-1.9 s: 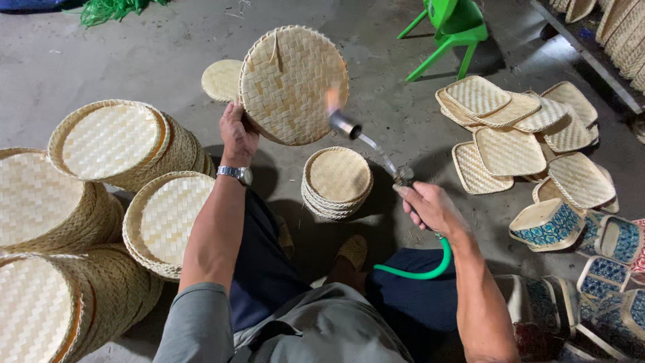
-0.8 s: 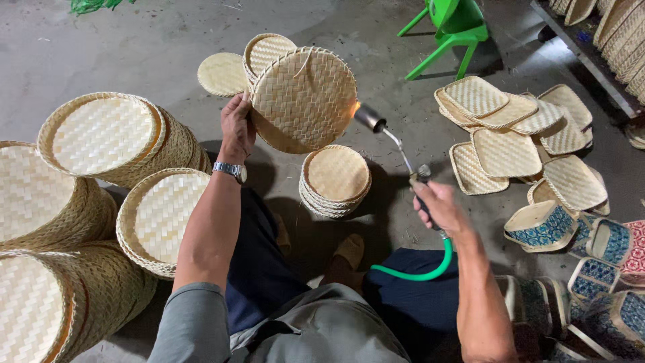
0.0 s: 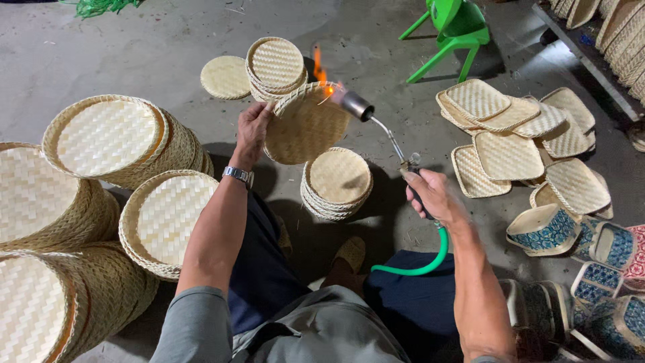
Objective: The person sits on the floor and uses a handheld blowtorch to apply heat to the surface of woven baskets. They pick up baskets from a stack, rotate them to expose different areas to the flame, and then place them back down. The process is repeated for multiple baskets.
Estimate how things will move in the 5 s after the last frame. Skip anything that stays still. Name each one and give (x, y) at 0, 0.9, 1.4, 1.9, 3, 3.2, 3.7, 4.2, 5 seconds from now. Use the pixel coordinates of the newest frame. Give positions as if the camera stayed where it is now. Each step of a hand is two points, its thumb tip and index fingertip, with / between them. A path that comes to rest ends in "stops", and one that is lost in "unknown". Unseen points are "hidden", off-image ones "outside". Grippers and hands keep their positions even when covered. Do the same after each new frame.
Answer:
blowtorch with green hose: (396, 149) (371, 166) (399, 149) (389, 147) (422, 155) (421, 161) (421, 166) (394, 183) (385, 160)
round woven basket: (307, 123) (300, 96) (218, 87) (174, 197) (164, 219) stops
round woven basket: (338, 176) (338, 176) (338, 176) (338, 176) (338, 176) (330, 170) (332, 168) (330, 93) (306, 75)
left hand: (271, 105)/(276, 110) (255, 103)/(263, 96) (194, 106)/(194, 97) (212, 242)/(210, 227) (329, 159)/(314, 151) (313, 178)/(303, 180) (304, 172)/(300, 174) (291, 115)/(291, 109) (266, 102)/(261, 92)
right hand: (406, 174)/(411, 196) (384, 194)/(394, 210) (408, 180)/(411, 196) (398, 177)/(404, 194) (420, 184)/(419, 201) (421, 189)/(413, 195) (417, 191)/(411, 198) (395, 207)/(396, 219) (387, 186)/(393, 197)

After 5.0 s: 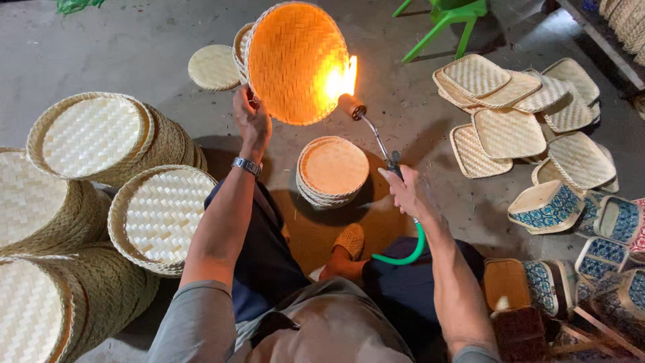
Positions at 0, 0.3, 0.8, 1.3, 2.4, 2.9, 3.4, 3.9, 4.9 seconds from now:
blowtorch with green hose: (382, 146) (385, 141) (371, 163) (393, 138) (407, 112) (394, 113) (390, 119) (356, 123) (426, 106)
round woven basket: (297, 64) (301, 70) (292, 60) (296, 69) (311, 94) (312, 97) (315, 94) (318, 94) (344, 95)
left hand: (259, 94)/(253, 84) (261, 99)/(255, 88) (260, 98)/(245, 84) (259, 99)/(250, 87) (263, 108)/(262, 87) (266, 110)/(267, 89) (268, 108)/(268, 92) (275, 108)/(270, 95) (303, 137)/(298, 129)
right hand: (385, 172)/(392, 183) (388, 165)/(396, 178) (380, 189)/(388, 203) (398, 165)/(406, 183) (413, 137)/(419, 158) (398, 137)/(406, 159) (391, 145)/(394, 162) (365, 151)/(372, 167) (399, 138)/(405, 147)

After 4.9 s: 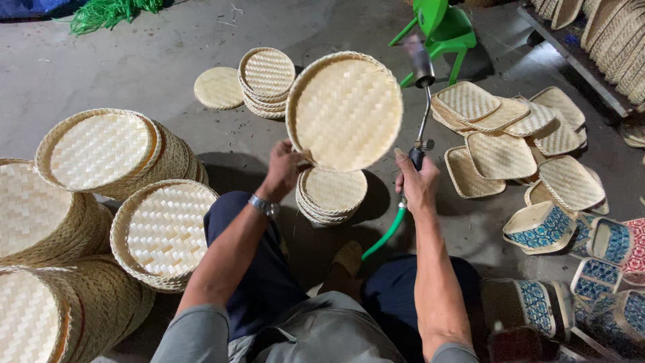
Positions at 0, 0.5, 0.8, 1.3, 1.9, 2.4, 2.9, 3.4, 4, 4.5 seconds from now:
blowtorch with green hose: (424, 123) (425, 124) (412, 133) (359, 171) (354, 159) (342, 173) (370, 152) (377, 149) (389, 142) (394, 136)
round woven basket: (345, 111) (364, 162) (355, 179) (314, 107) (291, 88) (278, 82) (276, 82) (278, 85) (282, 86) (293, 100)
left hand: (305, 150)/(300, 143) (310, 138)/(297, 113) (317, 144)/(321, 138) (279, 123)/(279, 123) (258, 122)/(255, 116) (251, 124)/(247, 119) (246, 119)/(244, 119) (244, 117)/(244, 118) (245, 121)/(246, 120) (248, 122)/(252, 118)
right hand: (399, 153)/(404, 162) (408, 166)/(419, 168) (404, 172)/(413, 175) (367, 203)/(375, 217) (362, 191)/(368, 197) (357, 201)/(364, 210) (371, 181)/(377, 190) (380, 176)/(386, 190) (393, 167)/(402, 186) (399, 165)/(406, 183)

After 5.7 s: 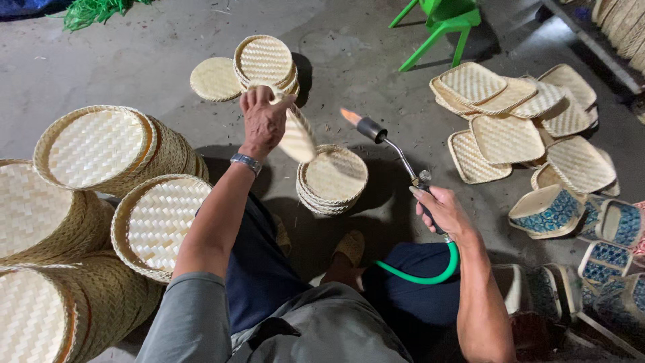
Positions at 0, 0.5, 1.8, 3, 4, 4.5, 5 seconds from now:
blowtorch with green hose: (407, 165) (364, 172) (347, 165) (383, 141) (347, 134) (340, 162) (347, 168)
round woven basket: (287, 125) (302, 138) (305, 107) (281, 87) (297, 96) (268, 80) (257, 79)
left hand: (281, 105)/(293, 99) (288, 120)/(281, 106) (258, 107)/(262, 111) (228, 103)/(239, 88) (249, 100)/(256, 92) (232, 96)/(237, 88) (214, 99)/(219, 86)
right hand: (414, 192)/(418, 209) (376, 196)/(383, 213) (359, 192)/(366, 206) (390, 170)/(397, 187) (362, 162)/(370, 181) (356, 190)/(366, 203) (363, 195)/(376, 213)

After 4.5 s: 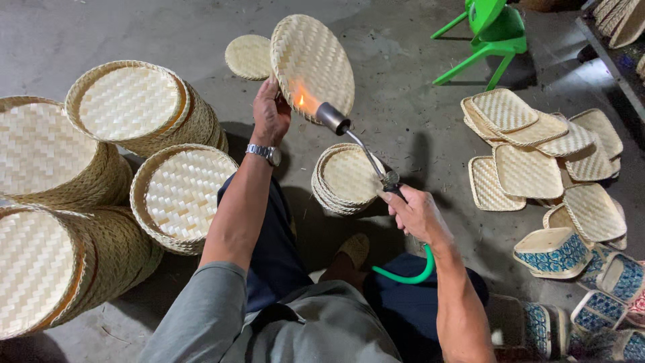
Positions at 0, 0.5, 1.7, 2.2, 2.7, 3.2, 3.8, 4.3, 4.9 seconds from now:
blowtorch with green hose: (374, 164) (379, 171) (416, 134) (425, 165) (422, 160) (420, 160) (428, 161) (435, 166) (420, 167)
round woven basket: (312, 69) (301, 66) (343, 102) (292, 76) (181, 176) (183, 193) (167, 201) stops
left hand: (273, 79)/(279, 71) (255, 78)/(261, 65) (295, 88)/(302, 84) (267, 80)/(269, 72) (225, 223)/(227, 204) (217, 233)/(219, 217) (253, 175)/(243, 153) (332, 177)/(324, 180) (318, 193)/(312, 196)
right hand: (386, 195)/(392, 210) (391, 201)/(399, 221) (419, 166)/(421, 185) (428, 200)/(431, 217) (422, 191)/(424, 206) (420, 190)/(421, 203) (423, 191)/(422, 198) (422, 195)/(424, 207) (411, 195)/(411, 202)

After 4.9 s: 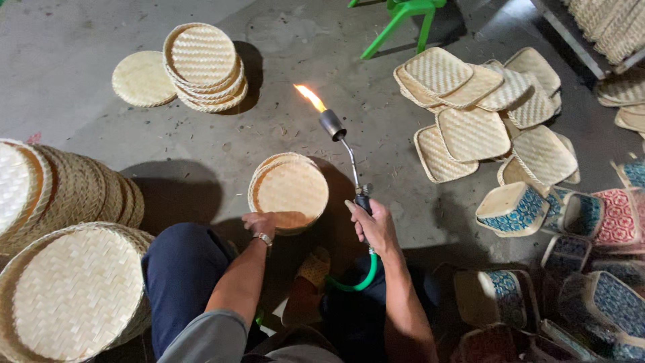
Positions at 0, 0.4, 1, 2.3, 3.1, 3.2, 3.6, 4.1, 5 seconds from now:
blowtorch with green hose: (355, 173) (348, 178) (342, 202) (327, 182) (322, 208) (333, 199) (335, 182) (345, 175) (351, 157)
round woven basket: (290, 194) (284, 204) (262, 157) (217, 109) (201, 100) (200, 102) (208, 107) (215, 117) (229, 143)
left hand: (268, 210)/(262, 215) (255, 214)/(248, 217) (242, 181)/(235, 180) (195, 137)/(180, 124) (180, 135)/(165, 119) (180, 134)/(163, 119) (182, 135)/(165, 117) (184, 135)/(174, 119) (188, 140)/(185, 124)
right hand: (352, 206)/(354, 213) (344, 211)/(351, 220) (342, 231)/(348, 239) (326, 214)/(339, 223) (333, 244)/(341, 249) (338, 239)/(343, 245) (341, 216)/(350, 225) (351, 209)/(362, 220) (356, 189)/(366, 204)

